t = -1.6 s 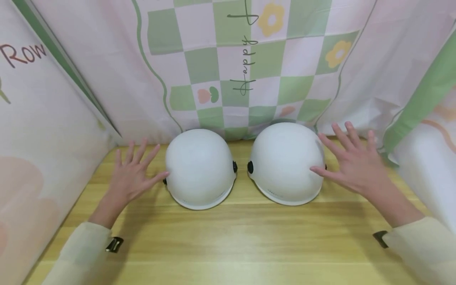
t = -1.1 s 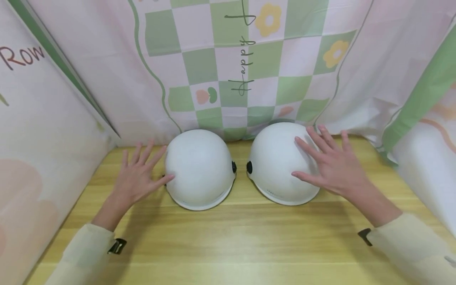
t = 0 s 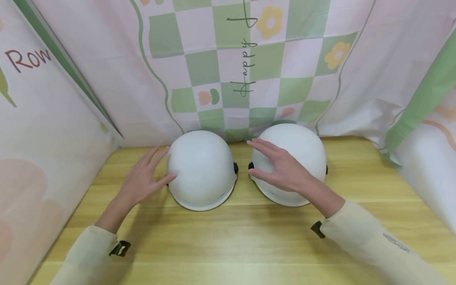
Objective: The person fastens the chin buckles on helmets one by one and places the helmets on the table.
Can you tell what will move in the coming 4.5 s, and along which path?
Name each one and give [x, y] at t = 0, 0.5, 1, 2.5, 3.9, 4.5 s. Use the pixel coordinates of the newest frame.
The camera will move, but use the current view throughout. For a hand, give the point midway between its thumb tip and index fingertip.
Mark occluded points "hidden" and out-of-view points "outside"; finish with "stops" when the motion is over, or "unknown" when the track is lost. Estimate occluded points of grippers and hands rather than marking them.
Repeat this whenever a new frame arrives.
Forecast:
left hand: [181, 161] [177, 157] [171, 154] [174, 161] [174, 157] [170, 158]
right hand: [258, 157] [246, 160] [242, 158] [234, 159] stops

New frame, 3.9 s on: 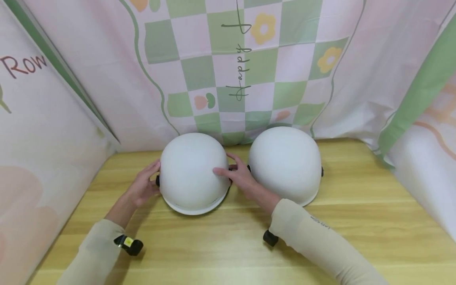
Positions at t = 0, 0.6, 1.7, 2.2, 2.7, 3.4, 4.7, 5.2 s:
left hand: [170, 161] [167, 161] [166, 160] [165, 157] [165, 155] stops

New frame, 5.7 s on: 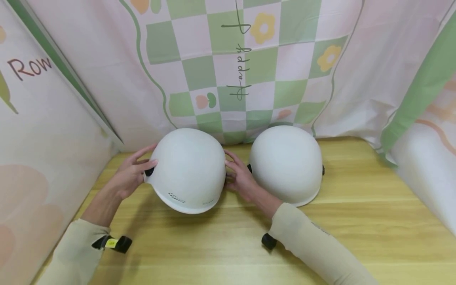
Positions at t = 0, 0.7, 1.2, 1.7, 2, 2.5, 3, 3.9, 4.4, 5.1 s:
white helmet with black chin strap: [188, 170] [192, 168] [200, 164] [200, 162] [202, 162] [205, 161] [207, 165] [205, 169] [205, 169] [207, 164]
left hand: [166, 152] [174, 147] [181, 145] [182, 138] [185, 137] [193, 134] [201, 131] [210, 132] [212, 133] [191, 145]
right hand: [234, 155] [231, 154] [229, 151] [222, 150] [214, 152] [205, 155] [206, 153] [210, 143] [217, 140] [233, 138]

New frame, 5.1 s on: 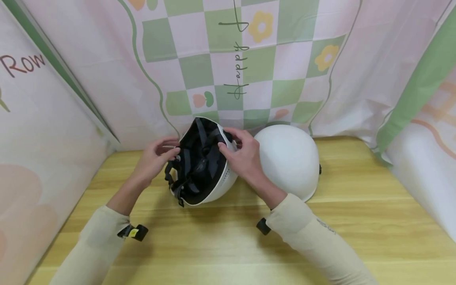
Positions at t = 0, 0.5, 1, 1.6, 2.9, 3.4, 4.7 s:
white helmet with black chin strap: [204, 163] [203, 162] [201, 162] [200, 162] [194, 164] [193, 165] [191, 168]
left hand: [188, 144] [176, 161] [177, 160] [175, 157] [168, 165] [165, 164] [162, 166]
right hand: [231, 137] [236, 137] [236, 137] [238, 141] [240, 152] [238, 158] [236, 157]

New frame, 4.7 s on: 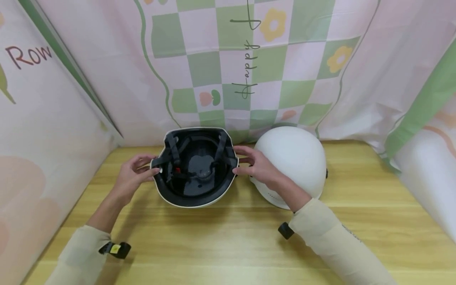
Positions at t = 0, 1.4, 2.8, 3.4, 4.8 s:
right hand: [242, 158] [216, 165] [214, 172] [215, 175] [211, 166]

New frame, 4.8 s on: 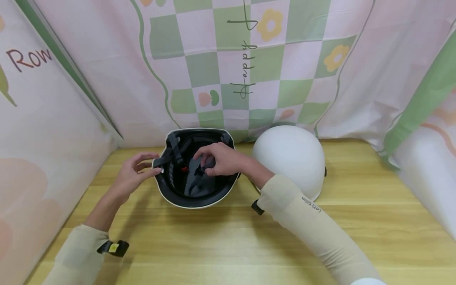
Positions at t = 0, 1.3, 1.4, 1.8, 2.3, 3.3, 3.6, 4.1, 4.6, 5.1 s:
left hand: [169, 162] [190, 156] [190, 156] [190, 155] [191, 157] [190, 162] [190, 160] [191, 157] stops

